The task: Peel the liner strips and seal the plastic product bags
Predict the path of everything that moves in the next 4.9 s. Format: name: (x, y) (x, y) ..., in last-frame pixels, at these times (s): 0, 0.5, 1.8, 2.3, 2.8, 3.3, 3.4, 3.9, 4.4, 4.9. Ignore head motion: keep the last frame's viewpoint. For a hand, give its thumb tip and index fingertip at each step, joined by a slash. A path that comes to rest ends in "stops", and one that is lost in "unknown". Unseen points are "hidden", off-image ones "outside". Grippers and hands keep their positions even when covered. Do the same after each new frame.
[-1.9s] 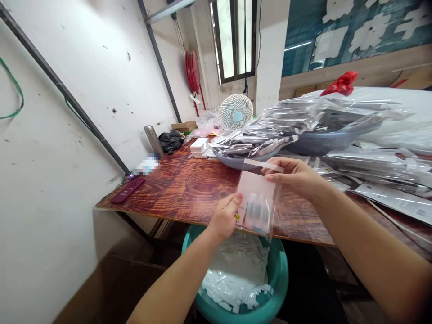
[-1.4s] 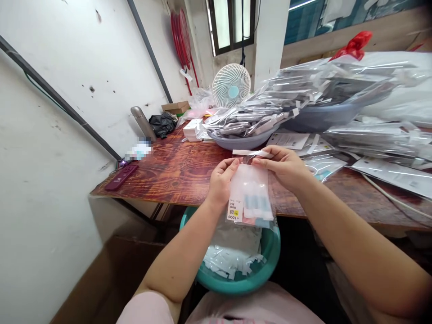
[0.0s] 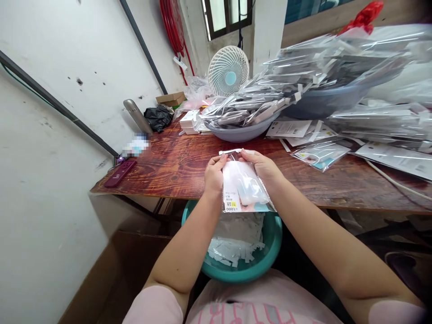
clear product bag with printed card: (243, 184) (244, 183) (244, 173) (235, 176) (237, 177) (236, 176) (236, 176) (234, 176) (236, 174) (240, 177)
white liner strip: (236, 151) (237, 153) (230, 144) (223, 149) (225, 150) (225, 150) (224, 149) (220, 149) (230, 146) (247, 177)
left hand: (228, 154)/(225, 159) (229, 156)/(225, 160) (225, 156)/(221, 157) (220, 157)/(215, 161) (221, 160)/(219, 163) (219, 160)/(218, 162) (219, 160)/(218, 162) (217, 161)/(216, 162) (221, 156)/(219, 157) (227, 184)/(227, 183)
right hand: (240, 152)/(243, 152) (241, 157)/(232, 160) (259, 157)/(253, 152) (253, 183)/(244, 178) (239, 197)/(244, 180) (247, 189)/(246, 187) (247, 186)/(247, 192) (248, 188)/(252, 198) (243, 153)/(244, 153) (261, 178)/(258, 177)

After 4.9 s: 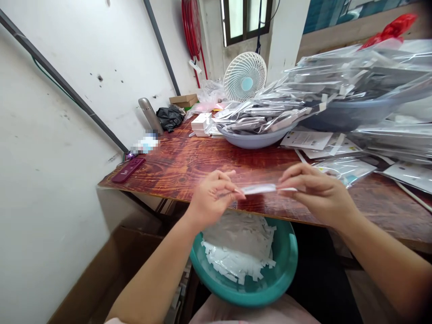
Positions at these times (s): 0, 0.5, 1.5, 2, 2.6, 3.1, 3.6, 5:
clear product bag with printed card: (259, 189) (257, 214) (253, 212) (257, 208) (256, 212) (254, 213) (255, 218) (252, 211)
white liner strip: (267, 190) (260, 239) (263, 237) (264, 226) (269, 229) (270, 233) (267, 242) (257, 234)
left hand: (244, 195)/(244, 194) (249, 245)/(244, 241) (244, 231)/(239, 236) (242, 229)/(236, 228) (242, 240)/(255, 241) (246, 246)/(260, 246) (245, 246)/(254, 249) (248, 234)/(241, 240)
right hand: (283, 192)/(279, 190) (281, 238)/(283, 237) (277, 237)/(277, 234) (279, 228)/(280, 226) (281, 228)/(283, 229) (284, 228)/(285, 226) (286, 233)/(286, 231) (275, 236)/(276, 232)

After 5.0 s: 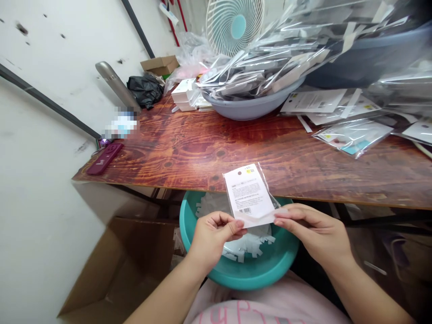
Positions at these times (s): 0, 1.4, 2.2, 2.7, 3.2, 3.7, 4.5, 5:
clear product bag with printed card: (250, 193) (248, 197) (248, 196) (248, 165) (260, 132) (252, 133) (243, 138) (256, 134)
white liner strip: (257, 220) (262, 218) (262, 217) (259, 186) (252, 162) hidden hidden (260, 167)
left hand: (247, 221)/(238, 226) (252, 229)/(247, 232) (257, 225)/(260, 239) (252, 195)/(251, 204) (252, 165)/(254, 173) (247, 171)/(252, 178) (247, 170)/(251, 179) (250, 168)/(252, 179)
right hand: (277, 219)/(279, 215) (273, 209)/(284, 211) (276, 210)/(286, 211) (277, 183)/(289, 174) (260, 161)/(255, 155) (255, 166)/(253, 169) (254, 168)/(255, 172) (262, 166)/(266, 166)

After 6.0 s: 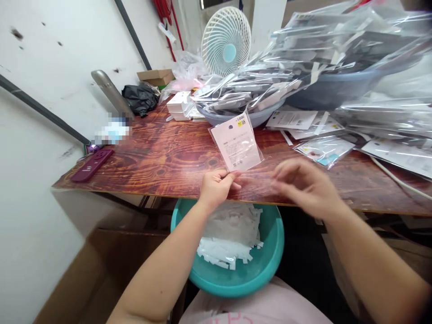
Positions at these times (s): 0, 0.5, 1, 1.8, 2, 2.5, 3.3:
clear product bag with printed card: (237, 144) (237, 144) (238, 143) (236, 145) (233, 148) (233, 152) (233, 155)
left hand: (239, 172)/(239, 181) (240, 172)/(240, 182) (242, 173)/(240, 183) (241, 169)/(238, 177) (241, 171)/(238, 176) (236, 170)/(236, 165) (238, 172)/(236, 167)
right hand: (274, 187)/(280, 180) (268, 166)/(268, 162) (264, 160)/(267, 158) (257, 154)/(263, 155) (256, 156)/(262, 156) (253, 158)/(262, 160) (258, 159)/(269, 156)

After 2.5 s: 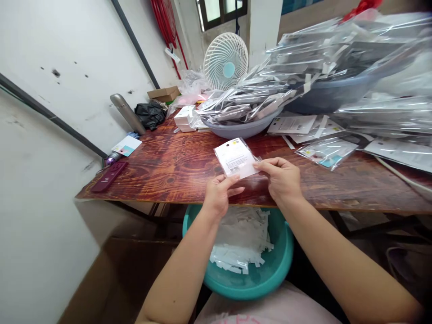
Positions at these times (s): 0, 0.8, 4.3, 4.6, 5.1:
clear product bag with printed card: hidden hidden (325, 134) (353, 128) (292, 169)
right hand: (255, 164)/(264, 165) (260, 164)/(270, 161) (340, 135)/(355, 132) (343, 134)/(344, 131) (288, 204)/(292, 162)

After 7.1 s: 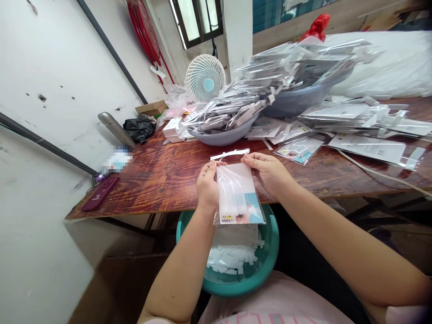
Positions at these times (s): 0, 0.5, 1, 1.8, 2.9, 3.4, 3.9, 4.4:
clear product bag with printed card: (238, 189) (238, 165) (246, 210) (244, 209) (241, 205) (239, 209) (237, 208) (226, 184)
left hand: (217, 162)/(222, 165) (222, 157)/(224, 153) (234, 235)/(241, 235) (227, 239)/(236, 237) (238, 231)/(226, 240) (241, 235)/(242, 230) (240, 232)/(241, 241) (227, 221)/(237, 229)
right hand: (242, 158)/(245, 163) (256, 154)/(256, 154) (269, 226)/(272, 227) (267, 230)/(270, 232) (261, 218)/(269, 223) (259, 219)/(270, 224) (258, 219)/(271, 222) (235, 219)/(229, 222)

